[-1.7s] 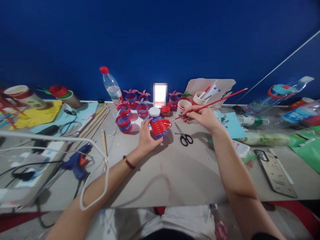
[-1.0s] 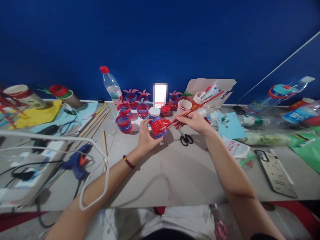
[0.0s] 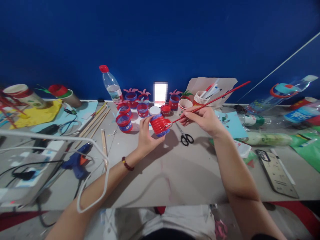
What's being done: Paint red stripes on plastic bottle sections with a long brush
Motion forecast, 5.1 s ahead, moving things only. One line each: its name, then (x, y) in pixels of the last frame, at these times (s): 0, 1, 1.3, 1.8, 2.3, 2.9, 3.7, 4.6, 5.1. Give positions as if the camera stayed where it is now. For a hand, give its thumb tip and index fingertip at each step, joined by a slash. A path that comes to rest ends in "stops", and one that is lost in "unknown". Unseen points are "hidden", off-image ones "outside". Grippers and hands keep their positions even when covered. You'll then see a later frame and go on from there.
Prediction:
long red paintbrush: (209, 103) (238, 104) (238, 103) (238, 97) (219, 98) (230, 94) (213, 99) (216, 108) (214, 110)
left hand: (163, 134)/(154, 117) (171, 137)/(153, 110) (171, 136)/(154, 111) (170, 134)/(154, 111) (170, 134)/(153, 111) (167, 134)/(152, 112) (166, 135)/(154, 116) (161, 137)/(159, 121) (162, 137)/(159, 122)
right hand: (181, 113)/(182, 119) (205, 110)/(199, 115) (205, 109)/(201, 114) (206, 104)/(200, 109) (195, 103)/(191, 111) (202, 100)/(198, 108) (191, 106)/(188, 111) (190, 110)/(186, 112) (191, 112)/(187, 114)

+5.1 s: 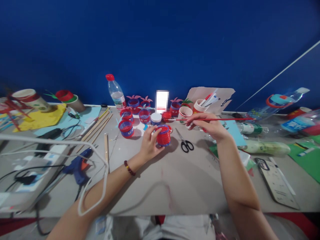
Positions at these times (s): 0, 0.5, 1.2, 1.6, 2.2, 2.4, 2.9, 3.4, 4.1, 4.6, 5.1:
red-striped bottle section with blue rims: (163, 135) (162, 135) (162, 135) (163, 135) (167, 135) (170, 138) stops
long red paintbrush: (214, 119) (214, 121) (222, 117) (217, 119) (221, 114) (215, 118) (199, 133) (199, 133) (244, 105) (233, 104) (208, 120)
left hand: (164, 144)/(161, 129) (160, 141)/(167, 136) (164, 144)/(157, 126) (161, 140)/(162, 127) (162, 142)/(172, 139) (165, 144)/(175, 144) (166, 145)/(177, 145) (167, 146)/(178, 147) (168, 147)/(179, 148) (168, 147)/(174, 145) (166, 146)/(173, 143)
right hand: (192, 121)/(188, 122) (194, 123)/(190, 124) (200, 117)/(195, 119) (195, 119)/(191, 117) (194, 123)/(191, 124) (188, 128)/(184, 130) (186, 137)/(179, 141) (187, 138)/(183, 143) (199, 119)/(197, 125) (205, 110)/(204, 117) (192, 111)/(185, 113)

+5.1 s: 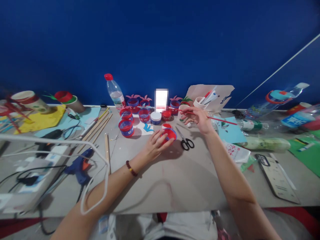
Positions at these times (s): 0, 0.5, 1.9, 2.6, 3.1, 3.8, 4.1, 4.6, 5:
red-striped bottle section with blue rims: (169, 136) (168, 137) (166, 138) (166, 138) (166, 137) (160, 132) (160, 131) (165, 133) (163, 132)
long red paintbrush: (207, 117) (195, 128) (178, 120) hidden hidden (181, 124) stops
left hand: (166, 144)/(173, 141) (164, 144)/(171, 139) (164, 144)/(169, 134) (165, 145)/(169, 135) (165, 144)/(168, 134) (161, 141)/(154, 123) (162, 141)/(155, 124) (165, 141)/(160, 126) (162, 140)/(157, 124)
right hand: (191, 109)/(184, 111) (182, 120)/(176, 117) (172, 116)/(170, 114) (169, 116)/(167, 116) (169, 114)/(168, 115) (176, 143)/(176, 134) (172, 149)/(171, 136) (174, 145)/(175, 133) (175, 143)/(177, 132)

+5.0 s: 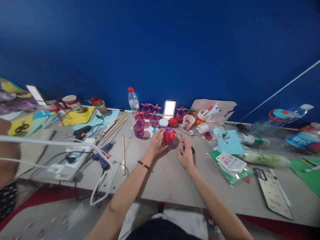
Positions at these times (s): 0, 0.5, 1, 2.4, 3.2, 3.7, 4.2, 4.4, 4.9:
red-striped bottle section with blue rims: (169, 136) (170, 136) (168, 136) (167, 134) (178, 142) (184, 140) (174, 135) (167, 126) (154, 127)
left hand: (168, 143)/(165, 129) (170, 145)/(165, 129) (168, 142)/(162, 129) (167, 141)/(160, 128) (171, 147)/(180, 143) (160, 140)/(161, 132) (161, 140)/(160, 132) (161, 141)/(161, 137) (164, 144)/(164, 141)
right hand: (179, 147)/(181, 138) (175, 150)/(178, 140) (177, 149)/(181, 139) (180, 146)/(181, 139) (181, 147)/(187, 136) (188, 142)/(196, 133) (178, 139)/(186, 126) (169, 128)/(176, 115) (152, 128)/(155, 117)

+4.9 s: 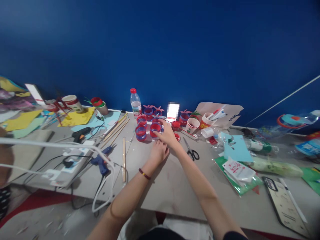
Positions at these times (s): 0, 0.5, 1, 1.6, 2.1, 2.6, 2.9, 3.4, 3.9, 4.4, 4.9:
red and blue painted bottle section: (141, 133) (141, 133) (141, 133) (141, 133) (141, 133) (141, 133) (141, 133) (141, 132) (141, 125) stops
left hand: (167, 148)/(167, 145) (165, 156)/(168, 152) (129, 117)/(130, 116) (142, 120)/(139, 123) (140, 117)/(140, 119) (137, 115)/(138, 119) (133, 122)/(134, 118) (146, 136)/(137, 121) (145, 129)/(139, 117) (143, 128)/(137, 117) (141, 126)/(135, 119)
right hand: (155, 131)/(158, 120) (153, 134)/(155, 122) (161, 124)/(159, 122) (159, 125)/(158, 126) (156, 123)/(156, 123) (157, 123)/(156, 122) (154, 127)/(154, 122) (153, 135)/(150, 125) (153, 134)/(150, 125) (150, 132)/(148, 123) (152, 128)/(150, 122)

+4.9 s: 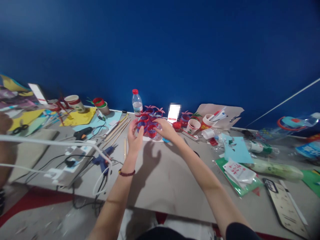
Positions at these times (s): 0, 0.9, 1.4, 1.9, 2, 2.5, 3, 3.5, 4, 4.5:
small clear bottle with white label: (210, 133) (210, 133) (210, 133) (210, 133) (210, 133) (210, 133) (209, 135) (214, 133) (195, 141) (170, 149)
left hand: (142, 127)/(137, 119) (178, 172)/(193, 172) (192, 200)/(192, 173) (178, 163)/(192, 162) (172, 159)/(188, 158) (170, 156)/(172, 154) (170, 158)/(172, 154) (170, 158)/(172, 154) (175, 155)/(173, 147) (171, 153)/(173, 148)
right hand: (153, 128)/(151, 122) (181, 170)/(175, 159) (203, 182)/(189, 162) (182, 177)/(175, 163) (194, 166)/(190, 151) (211, 139)/(206, 129) (211, 138)/(205, 130) (220, 137)/(217, 127) (200, 147)/(199, 141) (174, 154)/(176, 148)

